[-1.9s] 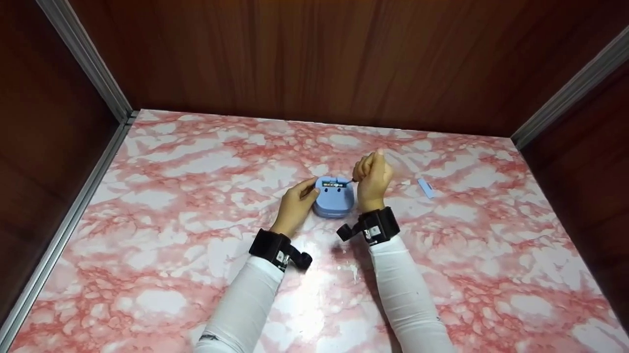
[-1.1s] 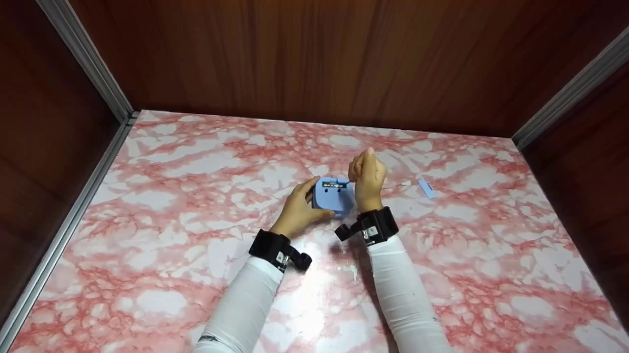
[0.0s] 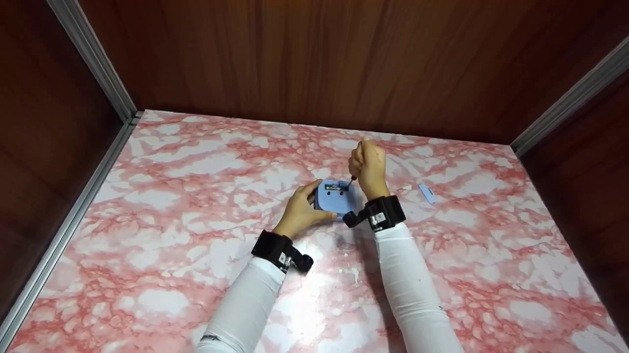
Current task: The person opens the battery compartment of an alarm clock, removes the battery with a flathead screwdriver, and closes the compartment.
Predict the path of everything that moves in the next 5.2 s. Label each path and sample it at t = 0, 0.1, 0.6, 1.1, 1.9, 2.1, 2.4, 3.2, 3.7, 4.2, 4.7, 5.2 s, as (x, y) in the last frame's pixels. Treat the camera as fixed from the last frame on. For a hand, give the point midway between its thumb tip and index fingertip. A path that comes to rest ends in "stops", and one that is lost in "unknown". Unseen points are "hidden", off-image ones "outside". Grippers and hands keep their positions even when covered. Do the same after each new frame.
yellow-handled screwdriver: (361, 165) (361, 165) (365, 167) (367, 168) (380, 180) (380, 182) (380, 182) (380, 179) (380, 179) (382, 177) (388, 170) (405, 157)
right hand: (368, 147) (370, 147) (378, 146) (383, 147) (410, 166) (410, 169) (408, 169) (411, 165) (411, 163) (414, 163) (420, 155) (427, 143)

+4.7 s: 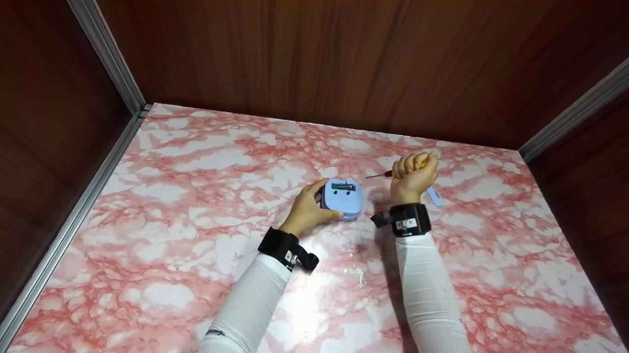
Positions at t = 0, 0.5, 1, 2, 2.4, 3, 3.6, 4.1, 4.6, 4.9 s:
yellow-handled screwdriver: (397, 172) (414, 159) (414, 151) (410, 162) (412, 165) stops
right hand: (430, 158) (437, 146) (412, 149) (403, 162) unknown

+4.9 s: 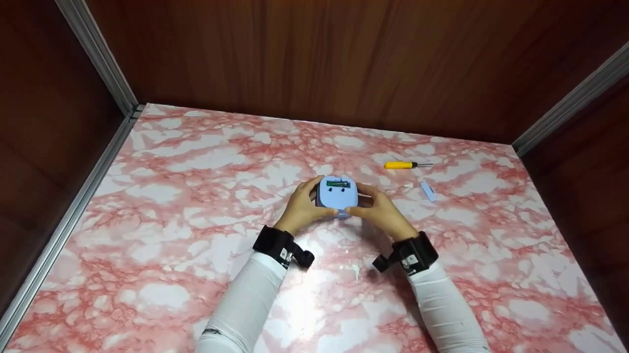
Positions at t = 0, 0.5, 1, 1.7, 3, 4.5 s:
green and black battery: (337, 183) (338, 184) (336, 186) (338, 190) (331, 196) (323, 199)
right hand: (355, 193) (355, 194) (360, 193) (364, 192) (358, 189) (336, 199)

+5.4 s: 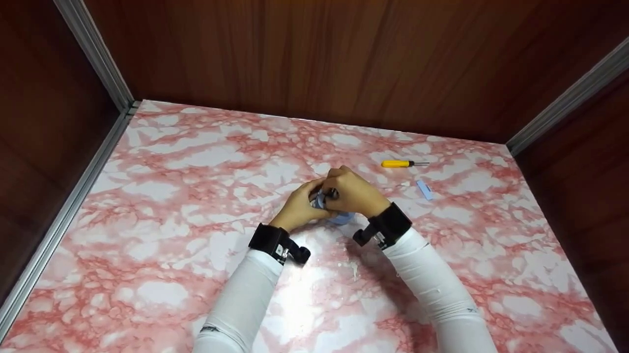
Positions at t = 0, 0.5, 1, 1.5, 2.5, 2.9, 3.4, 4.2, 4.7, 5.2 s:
green and black battery: (321, 196) (330, 190) (354, 171) (378, 159) (376, 158) (372, 158) (368, 159) (370, 158) stops
right hand: (332, 196) (336, 189) (355, 172) (378, 160) (376, 157) stops

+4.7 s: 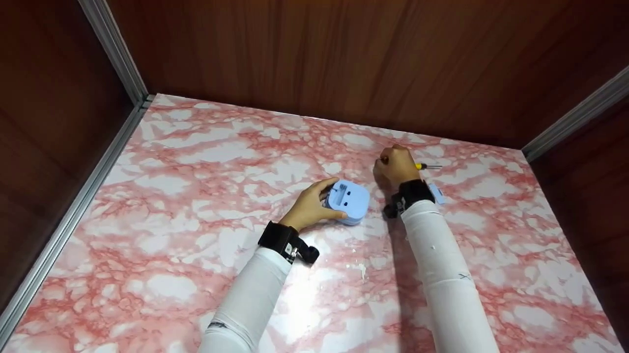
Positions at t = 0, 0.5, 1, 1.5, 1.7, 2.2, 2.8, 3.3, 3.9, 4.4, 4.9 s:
right hand: (383, 158) (385, 159) (386, 158) (380, 158) (376, 161) (368, 173) (364, 184) (365, 191) (367, 199) stops

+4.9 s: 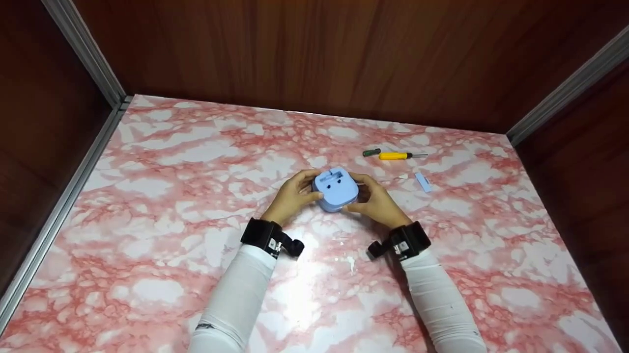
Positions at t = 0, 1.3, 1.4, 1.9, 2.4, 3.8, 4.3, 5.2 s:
right hand: (351, 188) (345, 187) (345, 188) (345, 190) (345, 188) (424, 171) (423, 179) (423, 178)

